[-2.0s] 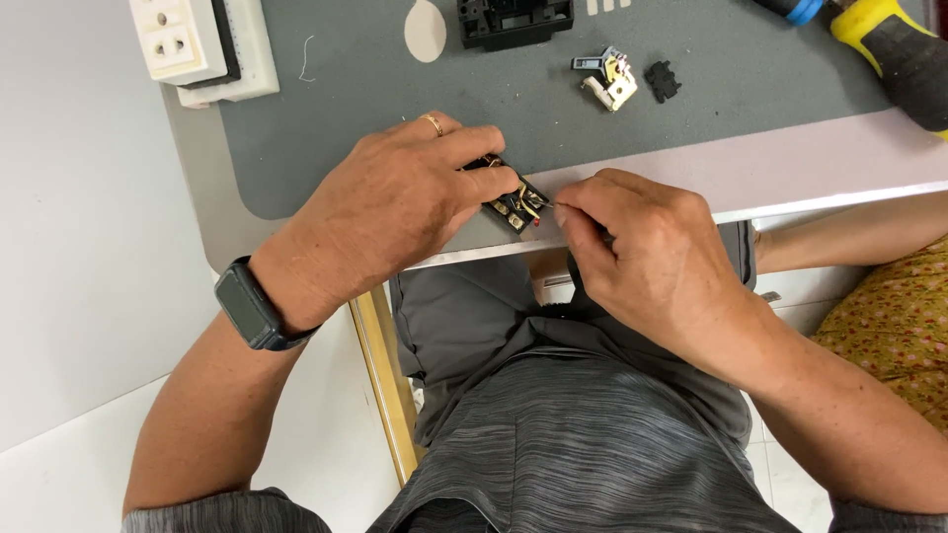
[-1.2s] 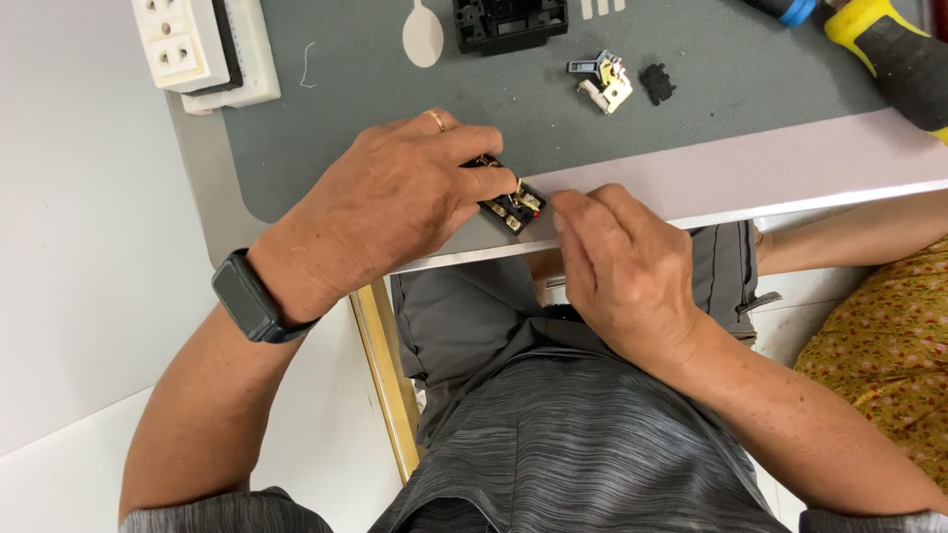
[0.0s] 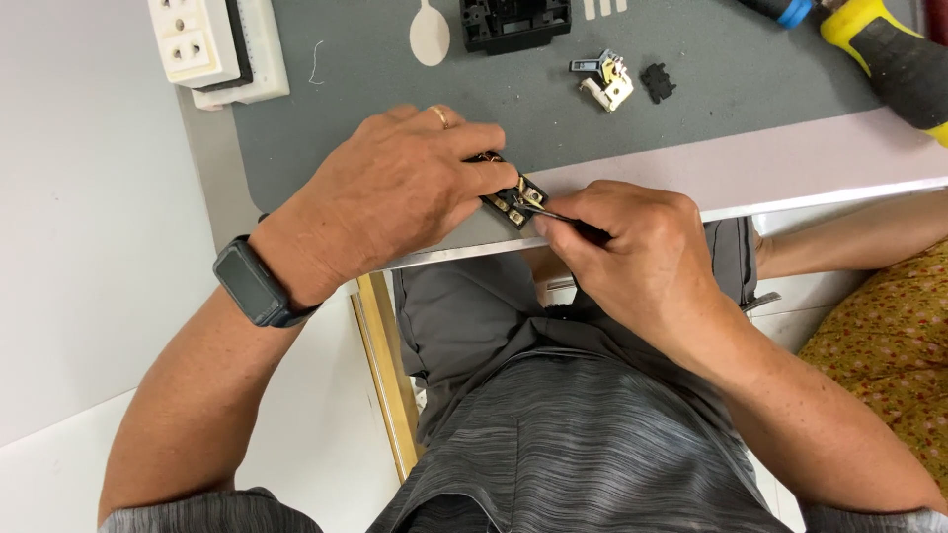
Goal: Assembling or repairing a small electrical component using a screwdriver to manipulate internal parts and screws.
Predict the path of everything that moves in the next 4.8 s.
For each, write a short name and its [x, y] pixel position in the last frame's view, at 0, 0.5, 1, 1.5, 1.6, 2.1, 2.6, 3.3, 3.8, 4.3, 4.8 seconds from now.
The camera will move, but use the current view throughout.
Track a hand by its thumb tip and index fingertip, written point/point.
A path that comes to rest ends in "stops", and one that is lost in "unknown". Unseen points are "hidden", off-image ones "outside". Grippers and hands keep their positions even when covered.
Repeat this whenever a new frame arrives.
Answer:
black switch base with brass contacts: [502, 188] [503, 191] [514, 197] [515, 183] [518, 186] [526, 209] [536, 205] [536, 213] stops
small black precision screwdriver: [570, 222] [570, 244] [631, 216] [638, 231] [644, 209] [643, 191] [677, 208] [635, 237] [632, 240] [627, 243] [636, 226]
left hand: [478, 186]/[497, 178] [481, 190]/[495, 180] [484, 199]/[523, 148] [470, 158]/[535, 147] [470, 173]/[537, 150] [493, 235]/[508, 176] [490, 228]/[515, 166] [497, 235]/[537, 170] stops
right hand: [548, 226]/[546, 217] [549, 232]/[545, 217] [620, 219]/[616, 207] [620, 239]/[645, 222] [634, 219]/[650, 192] [626, 211]/[652, 181] [662, 215]/[688, 193] [610, 242]/[627, 224] [606, 240]/[619, 228] [604, 244]/[617, 232] [610, 232]/[619, 218]

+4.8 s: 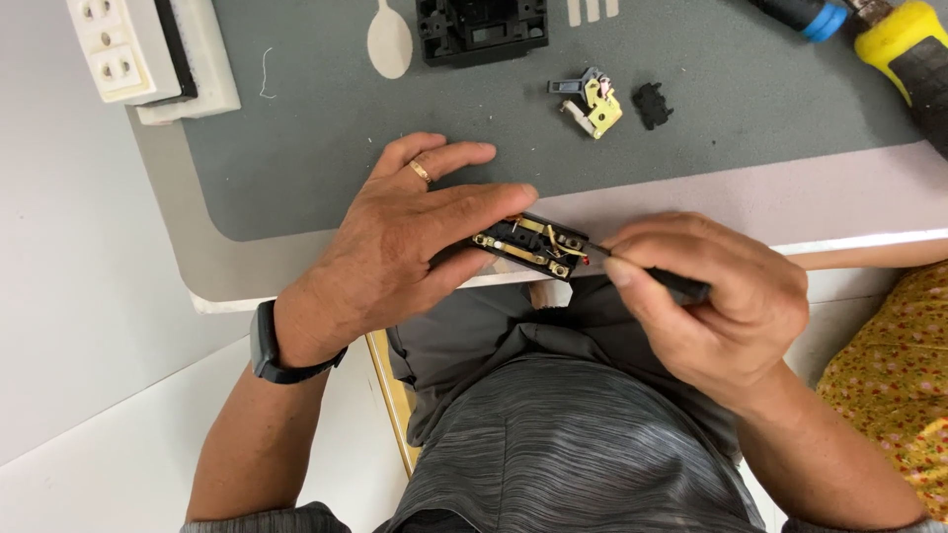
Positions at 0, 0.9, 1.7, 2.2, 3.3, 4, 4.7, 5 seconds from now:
black switch base with brass contacts: [529, 243] [530, 246] [538, 242] [526, 240] [527, 240] [527, 238] [491, 240] [496, 248]
small black precision screwdriver: [637, 265] [639, 225] [642, 289] [609, 273] [569, 212] [578, 209] [704, 378] [748, 437]
left hand: [484, 264]/[526, 198] [485, 256]/[530, 193] [508, 268]/[536, 186] [506, 266]/[503, 182] [505, 268]/[503, 180] [499, 262]/[506, 188] [442, 211]/[508, 194] [419, 222]/[519, 181]
right hand: [607, 268]/[618, 256] [603, 233]/[621, 223] [611, 271]/[619, 271] [570, 258]/[585, 253] [555, 230]/[558, 203] [559, 227]/[564, 204] [748, 500]/[754, 468] [709, 417]/[730, 412]

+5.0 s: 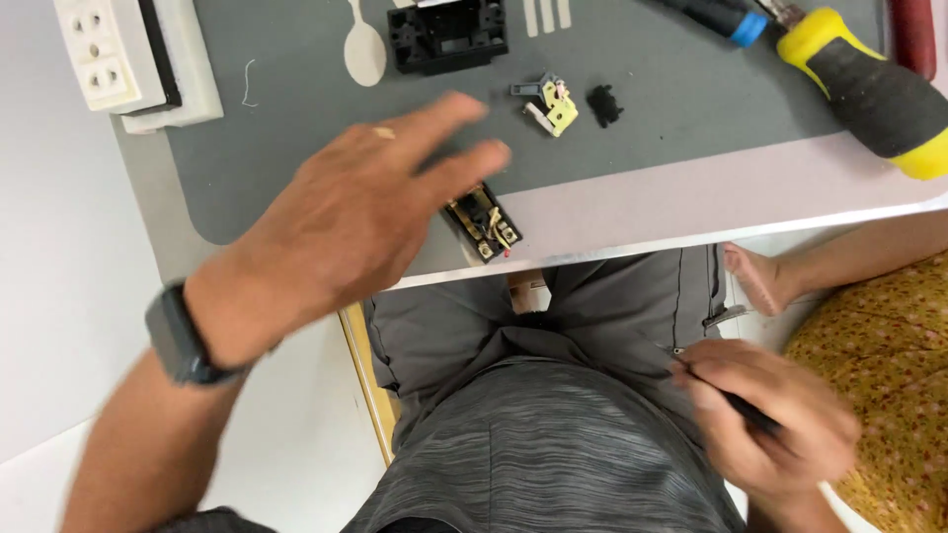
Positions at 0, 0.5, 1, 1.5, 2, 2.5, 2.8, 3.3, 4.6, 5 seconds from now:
black switch base with brass contacts: [477, 216] [469, 197] [448, 181] [450, 177] [454, 172] [453, 167] [454, 169] [454, 176] stops
small black precision screwdriver: [721, 392] [639, 301] [559, 246] [542, 242] [541, 240] [538, 250] [540, 253] [537, 263] [541, 268] [544, 267]
left hand: [403, 194]/[496, 150] [485, 253]/[456, 148] [468, 245]/[457, 218] [457, 231]/[455, 220] [485, 241]/[443, 153] [478, 235]/[442, 149] [478, 237]/[451, 155] [459, 233]/[445, 117] [470, 235]/[435, 115] [469, 238]/[438, 118]
right hand: [684, 377]/[703, 370] [622, 318]/[620, 294] [547, 261]/[545, 236] [531, 253]/[530, 231] [526, 248]/[527, 229] [526, 261]/[526, 246] [529, 261]/[528, 250] [526, 273]/[525, 267] [527, 267]/[530, 271] [526, 261]/[523, 262]

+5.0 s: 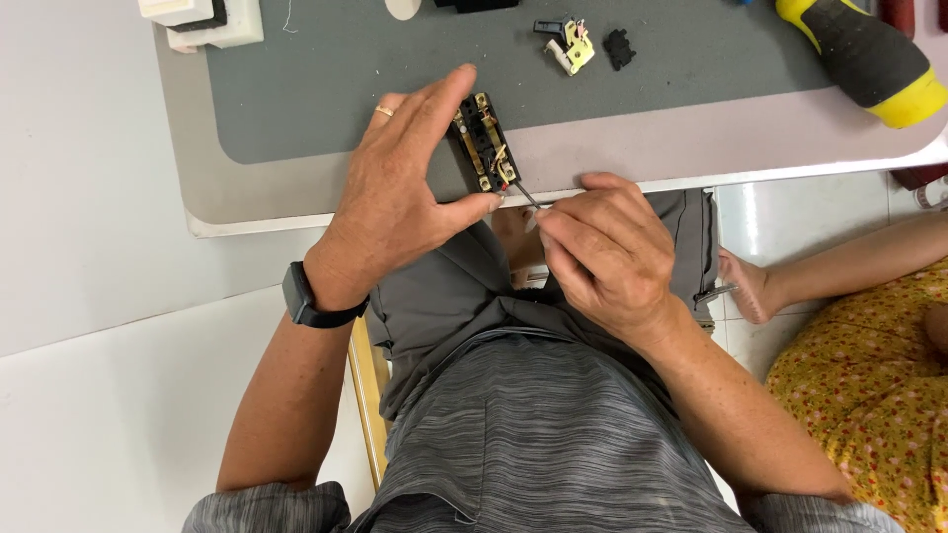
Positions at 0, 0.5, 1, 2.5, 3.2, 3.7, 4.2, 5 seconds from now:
black switch base with brass contacts: [484, 142] [487, 144] [486, 144] [489, 146] [487, 146] [486, 146] [491, 149] [484, 162]
small black precision screwdriver: [557, 227] [558, 229] [567, 213] [552, 206] [553, 201] [557, 204] stops
left hand: [485, 203]/[471, 77] [489, 204]/[472, 78] [486, 203]/[473, 81] [488, 206]/[471, 84] [489, 209]/[469, 84] [491, 209]/[469, 84] [495, 201]/[492, 107] [487, 216]/[488, 135]
right hand: [540, 222]/[539, 220] [540, 222]/[536, 214] [554, 209]/[552, 196] [541, 195]/[535, 189] [543, 192]/[535, 190] [541, 196]/[537, 193] [538, 193]/[537, 197] [550, 211]/[544, 206]

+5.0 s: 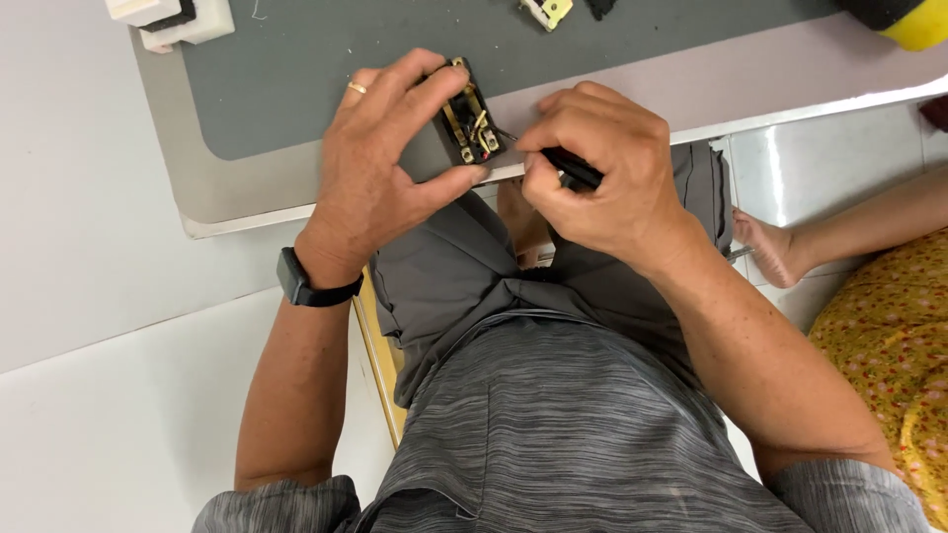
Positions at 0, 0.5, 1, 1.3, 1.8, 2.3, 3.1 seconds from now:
black switch base with brass contacts: [465, 113] [464, 103] [443, 8] [439, 35] [457, 73] [449, 58] [456, 61]
small black precision screwdriver: [550, 154] [536, 148] [528, 31] [551, 29] [613, 53] [624, 39] [584, 105]
left hand: [476, 173]/[464, 80] [472, 160]/[446, 42] [448, 64]/outside [444, 108]/outside [438, 167]/outside [433, 108]/outside [437, 106]/outside
right hand: [538, 158]/[531, 152] [523, 146]/[520, 143] [515, 33]/[500, 29] [538, 51]/[531, 34] [598, 68]/[610, 45] [608, 53]/[619, 25] [579, 110]/[564, 88]

